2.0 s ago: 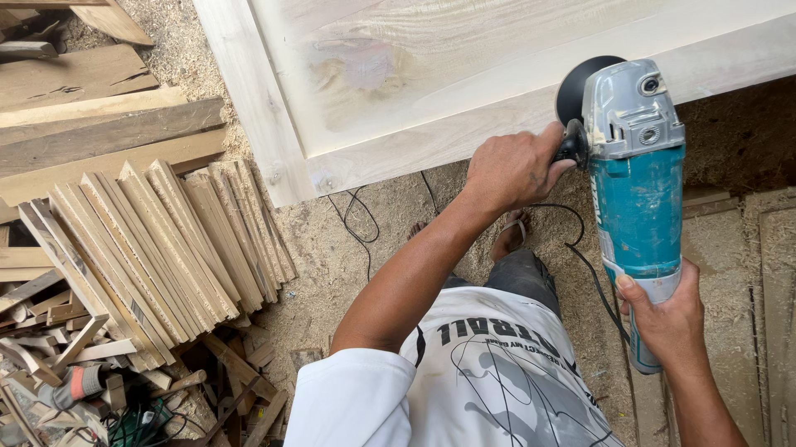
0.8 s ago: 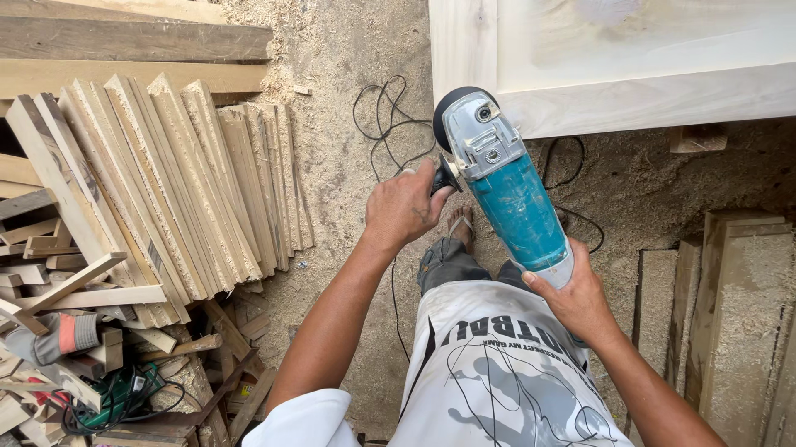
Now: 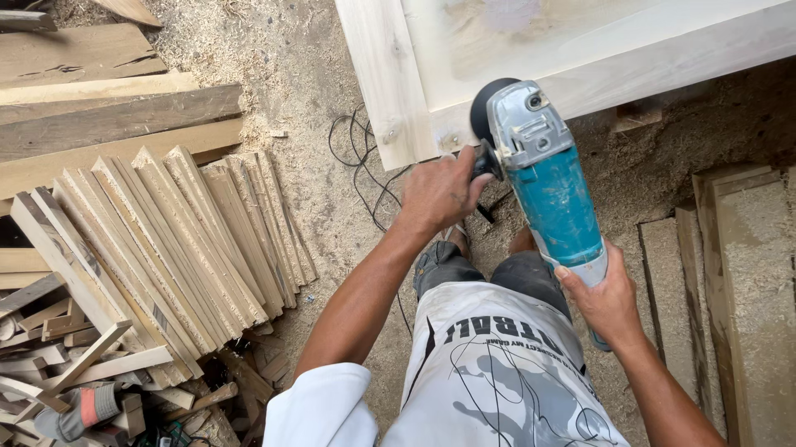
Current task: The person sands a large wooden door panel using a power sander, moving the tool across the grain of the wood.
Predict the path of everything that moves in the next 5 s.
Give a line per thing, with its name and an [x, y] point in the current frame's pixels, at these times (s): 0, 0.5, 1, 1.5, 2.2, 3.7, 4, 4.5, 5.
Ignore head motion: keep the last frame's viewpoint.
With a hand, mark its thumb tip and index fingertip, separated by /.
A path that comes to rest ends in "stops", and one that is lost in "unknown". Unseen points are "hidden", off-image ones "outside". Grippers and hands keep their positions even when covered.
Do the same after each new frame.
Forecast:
teal and silver power sander: [549, 191] [624, 182] [699, 109] [482, 219] [731, 96] outside outside [689, 96] [658, 88]
left hand: [487, 184]/[460, 174] [580, 173]/[550, 157] [640, 103]/[606, 96] [465, 213]/[447, 231] [695, 64]/[664, 50] [777, 25]/[730, 25] [771, 40]/[726, 43] [619, 103]/[583, 104] [583, 109]/[550, 113]
right hand: [556, 274]/[594, 242] [632, 267]/[663, 234] [721, 188]/[742, 153] [574, 290]/[552, 248] [726, 190]/[742, 173] outside outside [721, 183]/[757, 137] [710, 170]/[741, 125]

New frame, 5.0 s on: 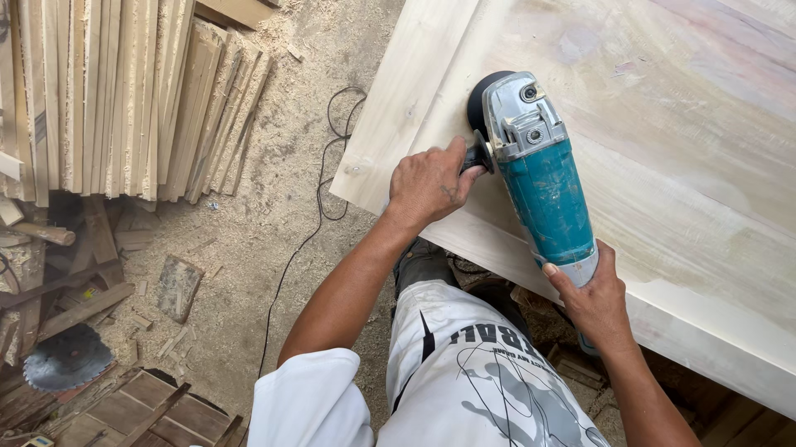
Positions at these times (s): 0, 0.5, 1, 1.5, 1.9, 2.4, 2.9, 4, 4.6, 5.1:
teal and silver power sander: [541, 184] [548, 166] [543, 169] [528, 153] [517, 163] [491, 196] [463, 210] [440, 222] [458, 239] [431, 263]
left hand: [479, 172]/[455, 161] [485, 156]/[458, 146] [477, 162]/[455, 152] [463, 149]/[438, 139] [451, 161]/[426, 152] [427, 196]/[404, 188] [401, 212]/[379, 204] [376, 228]/[357, 222] [392, 236]/[371, 226] [367, 263]/[345, 255]
right hand: [547, 267]/[587, 243] [556, 250]/[598, 225] [554, 254]/[596, 226] [548, 237]/[589, 209] [536, 246]/[578, 217] [516, 274]/[555, 241] [496, 286]/[533, 249] [475, 292]/[513, 254] [484, 311]/[522, 277] [459, 333]/[497, 296]

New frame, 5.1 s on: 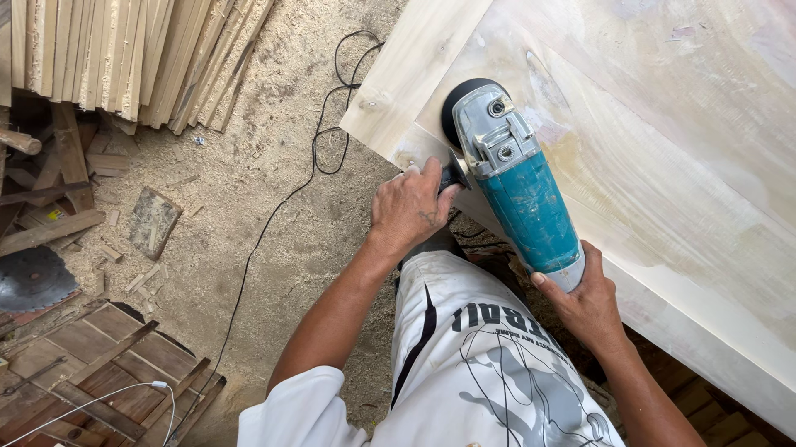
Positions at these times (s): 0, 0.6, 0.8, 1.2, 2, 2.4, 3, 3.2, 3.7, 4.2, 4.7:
teal and silver power sander: [522, 199] [557, 207] [578, 215] [629, 240] [648, 267] [608, 250] [570, 218] [584, 221] [623, 227] [615, 196] [504, 117]
left hand: [456, 189]/[431, 178] [491, 193]/[467, 180] [516, 196]/[492, 182] [585, 212]/[563, 195] [630, 233]/[606, 218] [574, 215]/[553, 197] [538, 191]/[516, 171] [566, 184]/[547, 161] [621, 189]/[611, 163] [613, 147]/[596, 121] [470, 56]/[447, 27]
right hand: [536, 276]/[575, 244] [560, 284]/[600, 255] [578, 291]/[619, 263] [612, 311]/[651, 290] [606, 330]/[635, 317] [573, 315]/[611, 298] [539, 297]/[578, 278] [545, 292]/[582, 279] [570, 287]/[593, 282] [561, 260]/[594, 256] [471, 204]/[513, 194]

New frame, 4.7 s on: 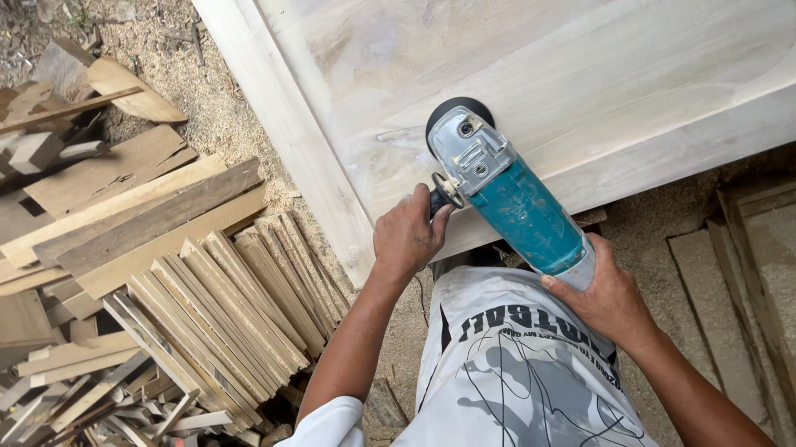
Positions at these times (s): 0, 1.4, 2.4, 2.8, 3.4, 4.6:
teal and silver power sander: [511, 206] [415, 191] [419, 167] [376, 172] [469, 142] [476, 131]
left hand: [449, 206]/[423, 204] [362, 191]/[338, 190] [358, 166]/[333, 160] [320, 170]/[295, 166] [410, 120]/[382, 107] [420, 109]/[392, 96]
right hand: [545, 279]/[585, 235] [445, 271]/[489, 229] [444, 244]/[486, 206] [402, 252]/[448, 213] [465, 230]/[515, 205] [472, 222]/[520, 196]

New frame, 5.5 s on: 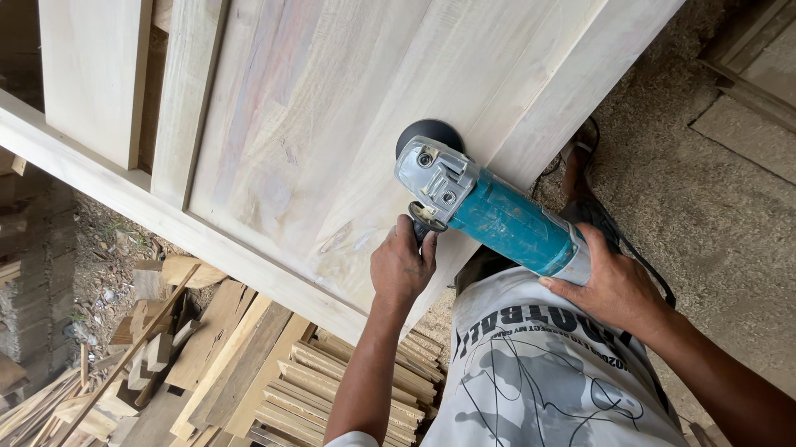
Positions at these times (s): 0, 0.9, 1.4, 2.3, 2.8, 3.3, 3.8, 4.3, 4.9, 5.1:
teal and silver power sander: [496, 214] [602, 70] [568, 111] [532, 175] [617, 73] [537, 172] [485, 241] [544, 177] outside outside
left hand: [434, 232]/[411, 232] [537, 74]/[504, 76] [503, 119]/[473, 119] [471, 188]/[442, 186] [543, 83]/[509, 85] [475, 184]/[446, 181] [425, 255]/[401, 255] [478, 197]/[449, 200] outside/[564, 1] outside
right hand: [545, 285]/[582, 226] [642, 165]/[682, 112] [613, 197]/[649, 144] [582, 257]/[618, 201] [649, 177]/[690, 131] [582, 254]/[616, 202] [531, 311]/[562, 255] [596, 253]/[626, 193] [742, 65]/[771, 9] [780, 13]/outside

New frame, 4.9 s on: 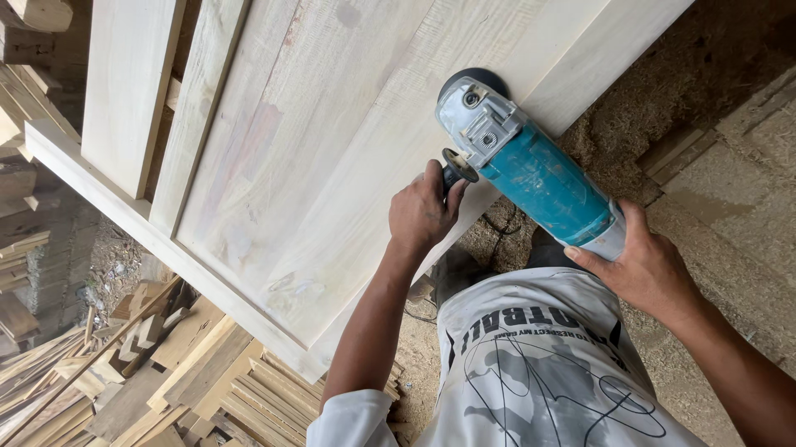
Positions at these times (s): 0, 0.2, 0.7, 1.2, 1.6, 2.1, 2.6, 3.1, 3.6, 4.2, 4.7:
teal and silver power sander: [531, 174] [565, 129] [509, 179] [511, 175] [554, 138] [543, 109] [465, 160] [506, 88] outside [493, 73] [462, 127]
left hand: [466, 181]/[438, 181] [496, 135]/[466, 135] [449, 192]/[423, 192] [451, 189]/[424, 190] [488, 147]/[457, 149] [474, 123]/[445, 127] [411, 178]/[389, 183] [443, 110]/[416, 117] [522, 7]/[487, 14] [432, 91]/[405, 97] [406, 148]/[384, 155]
right hand: [576, 255]/[619, 203] [605, 223]/[653, 177] [558, 259]/[597, 205] [562, 256]/[604, 199] [598, 227]/[645, 172] [588, 200]/[629, 149] [522, 220]/[558, 163] [560, 170]/[604, 110] [644, 91]/[690, 45] [551, 145]/[589, 90] [522, 186]/[556, 125]

